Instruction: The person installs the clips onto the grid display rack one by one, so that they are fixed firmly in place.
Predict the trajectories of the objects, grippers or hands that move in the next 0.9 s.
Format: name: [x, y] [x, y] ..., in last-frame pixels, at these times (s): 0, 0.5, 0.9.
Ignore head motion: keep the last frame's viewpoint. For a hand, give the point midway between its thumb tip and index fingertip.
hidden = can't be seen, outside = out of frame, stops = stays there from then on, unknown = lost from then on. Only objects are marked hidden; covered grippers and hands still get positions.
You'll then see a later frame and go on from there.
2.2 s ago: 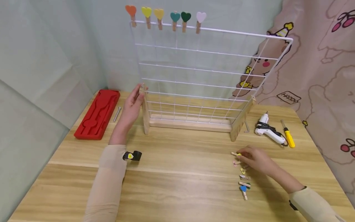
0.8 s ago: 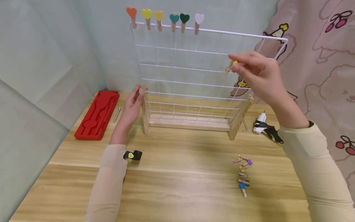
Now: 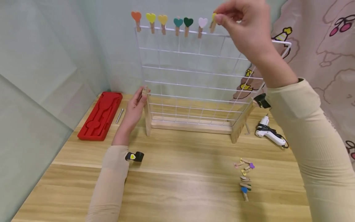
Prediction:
bright yellow heart clothespin: [214, 22] [209, 29] [209, 28]
right hand: [211, 14] [204, 21] [205, 21]

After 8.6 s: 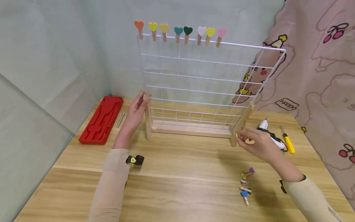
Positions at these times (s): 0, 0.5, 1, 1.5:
pale yellow heart clothespin: [241, 137] [251, 52] [233, 33] [230, 40]
right hand: [231, 136] [242, 50] [230, 28] [227, 34]

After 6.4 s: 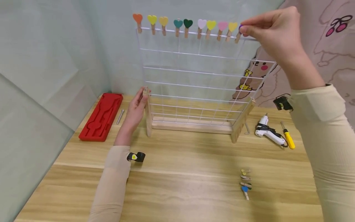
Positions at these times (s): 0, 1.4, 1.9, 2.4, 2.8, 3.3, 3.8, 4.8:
pale yellow heart clothespin: [245, 172] [245, 172] [244, 170] [247, 165] [255, 166] [237, 120] [267, 41] [253, 34]
right hand: [239, 27] [234, 140] [241, 173] [241, 166] [240, 164] [235, 123] [263, 39] [254, 24]

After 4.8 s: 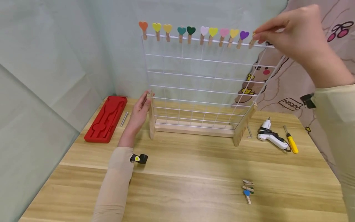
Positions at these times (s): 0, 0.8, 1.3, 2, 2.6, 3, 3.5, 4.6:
white heart clothespin: [248, 183] [248, 183] [248, 183] [248, 183] [248, 183] [248, 186] [248, 186] [258, 74]
right hand: [255, 30] [250, 36] [259, 38] [236, 164] [239, 181] [242, 187] [242, 187] [253, 74]

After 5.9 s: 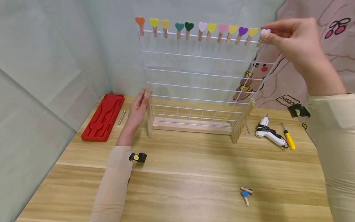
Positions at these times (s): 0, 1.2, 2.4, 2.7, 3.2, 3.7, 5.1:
dark green heart clothespin: [247, 190] [247, 190] [248, 183] [247, 177] [246, 149] [268, 67] [274, 37]
right hand: [260, 32] [234, 152] [243, 186] [243, 179] [241, 150] [266, 65] [271, 32]

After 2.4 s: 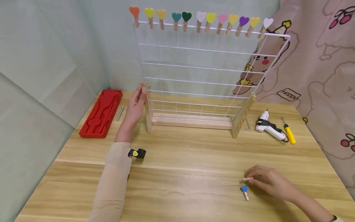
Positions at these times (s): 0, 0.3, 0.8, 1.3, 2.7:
dark green heart clothespin: [248, 179] [247, 173] [246, 145] [271, 59] [277, 27]
right hand: [243, 181] [243, 174] [241, 145] [268, 58] [274, 22]

